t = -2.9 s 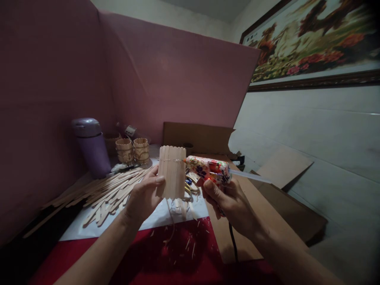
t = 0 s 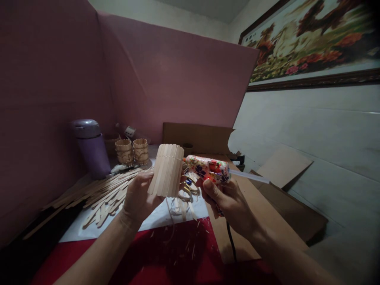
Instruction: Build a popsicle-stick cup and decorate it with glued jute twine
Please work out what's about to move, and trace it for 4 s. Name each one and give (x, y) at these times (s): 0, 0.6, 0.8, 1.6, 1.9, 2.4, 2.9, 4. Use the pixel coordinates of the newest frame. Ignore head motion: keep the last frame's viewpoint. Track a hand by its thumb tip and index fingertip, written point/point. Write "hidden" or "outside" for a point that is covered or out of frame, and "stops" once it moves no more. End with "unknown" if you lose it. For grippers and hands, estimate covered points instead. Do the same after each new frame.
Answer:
popsicle-stick cup: (167, 170) (170, 171) (160, 164) (145, 157) (141, 156) (159, 168) (175, 185) (176, 187)
floral hot glue gun: (209, 169) (221, 164) (221, 172) (222, 191) stops
length of jute twine: (173, 221) (173, 221) (173, 221) (173, 221) (167, 220) (183, 200) (192, 191) (194, 197)
left hand: (154, 174)/(173, 164) (158, 173)/(174, 165) (153, 168)/(167, 158) (138, 162)/(147, 146) (134, 158)/(140, 145) (159, 169)/(160, 161) (179, 185)/(177, 169) (182, 187)/(177, 169)
right hand: (202, 180)/(206, 199) (213, 174)/(209, 191) unknown

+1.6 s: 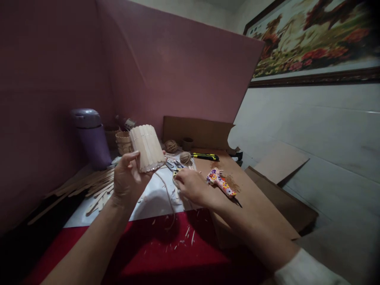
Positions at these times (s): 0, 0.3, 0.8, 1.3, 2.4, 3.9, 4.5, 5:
popsicle-stick cup: (147, 148) (143, 147) (161, 159) (176, 176) (177, 178) (175, 177) stops
length of jute twine: (171, 203) (170, 207) (192, 183) (205, 171) (203, 180) (203, 180) (192, 156) (193, 155)
left hand: (141, 152)/(149, 138) (136, 149)/(141, 136) (162, 160)/(162, 152) (181, 176)/(178, 161) (184, 177)/(178, 162) (174, 165)/(176, 163) (174, 163)/(177, 164) (171, 163)/(179, 168)
right hand: (177, 180)/(177, 184) (157, 180)/(159, 181) (187, 154)/(188, 159) (184, 165)/(188, 172) (184, 165)/(188, 171) (183, 166)/(187, 169) (184, 164)/(188, 173) (185, 163)/(189, 172)

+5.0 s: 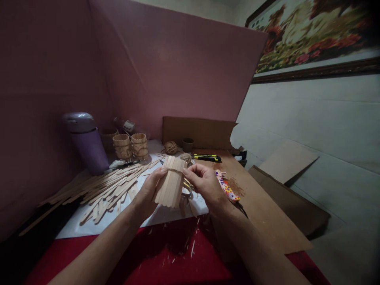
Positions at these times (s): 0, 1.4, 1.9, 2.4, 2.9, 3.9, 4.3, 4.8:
left hand: (168, 168)/(177, 173) (163, 167)/(178, 172) (165, 168)/(178, 169) (174, 171)/(177, 166) (165, 170)/(174, 167) (168, 171)/(178, 166) (167, 171)/(177, 166) (178, 176)/(177, 169)

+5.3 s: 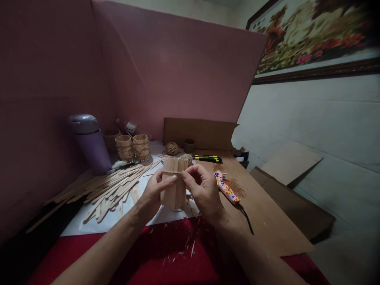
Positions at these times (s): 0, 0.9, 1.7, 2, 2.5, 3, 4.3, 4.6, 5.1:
popsicle-stick cup: (174, 184) (173, 183) (166, 179) (167, 181) (171, 186) (173, 190) stops
floral hot glue gun: (225, 186) (225, 186) (218, 182) (218, 182) (231, 176) (206, 196) (205, 195) (205, 196) (209, 194)
length of jute twine: (174, 173) (175, 172) (165, 195) (166, 196) (175, 200) (181, 201) stops
left hand: (178, 176)/(177, 171) (171, 170)/(174, 174) (156, 166)/(174, 167) (157, 169)/(174, 168) (165, 175)/(178, 174) (173, 180)/(182, 173) stops
right hand: (182, 173)/(184, 178) (179, 175)/(182, 176) (222, 191)/(222, 185) (222, 192)/(221, 185) (229, 191)/(231, 198) (202, 213)/(212, 225) (201, 211)/(197, 217) (200, 210)/(195, 216) (202, 210)/(201, 219)

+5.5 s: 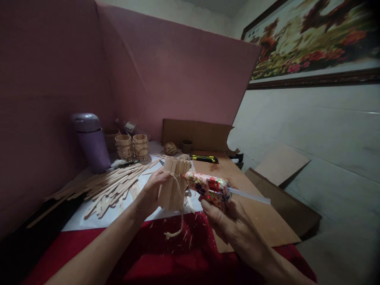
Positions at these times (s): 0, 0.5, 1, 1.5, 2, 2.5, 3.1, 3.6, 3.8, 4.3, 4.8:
length of jute twine: (180, 195) (179, 195) (178, 195) (175, 195) (172, 194) (168, 193) (164, 193) (162, 193) (162, 193) (159, 193) (153, 192)
left hand: (172, 174)/(178, 171) (169, 172)/(179, 171) (168, 171)/(178, 170) (169, 171)/(177, 170) (165, 169)/(178, 170) (164, 169)/(177, 169) (163, 168)/(178, 165) (161, 168)/(178, 166) (162, 167)/(178, 166) (161, 167)/(178, 167) (159, 165)/(180, 168)
right hand: (203, 202)/(201, 210) (204, 200)/(203, 212) (204, 199)/(200, 209) (203, 197)/(201, 208) (202, 196)/(202, 209) (204, 195)/(202, 211) (203, 195)/(206, 217) (203, 195)/(198, 207) (202, 197)/(200, 212) (203, 194)/(204, 213) (203, 194)/(199, 209)

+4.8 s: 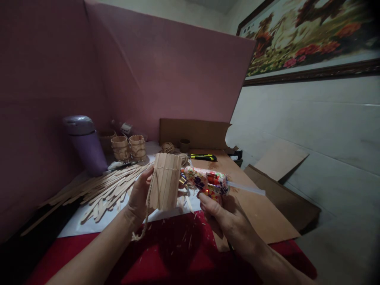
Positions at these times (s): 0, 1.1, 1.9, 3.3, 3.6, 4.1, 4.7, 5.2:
popsicle-stick cup: (164, 181) (163, 181) (162, 181) (160, 177) (169, 182) (175, 186) stops
floral hot glue gun: (207, 180) (205, 180) (204, 180) (224, 171) (214, 179) (221, 184) stops
length of jute twine: (149, 194) (145, 193) (143, 194) (137, 192) (166, 194) (180, 179) stops
left hand: (155, 167)/(177, 168) (154, 166)/(177, 169) (153, 165)/(174, 169) (149, 163)/(170, 163) (162, 168)/(178, 169) (174, 173)/(175, 169) (175, 175)/(176, 170) (173, 174)/(179, 173)
right hand: (200, 194)/(196, 209) (198, 193)/(194, 207) (197, 194)/(194, 212) (224, 178)/(222, 175) (217, 181)/(217, 178) (181, 182)/(182, 188) (188, 177)/(191, 190) (188, 178)/(193, 191)

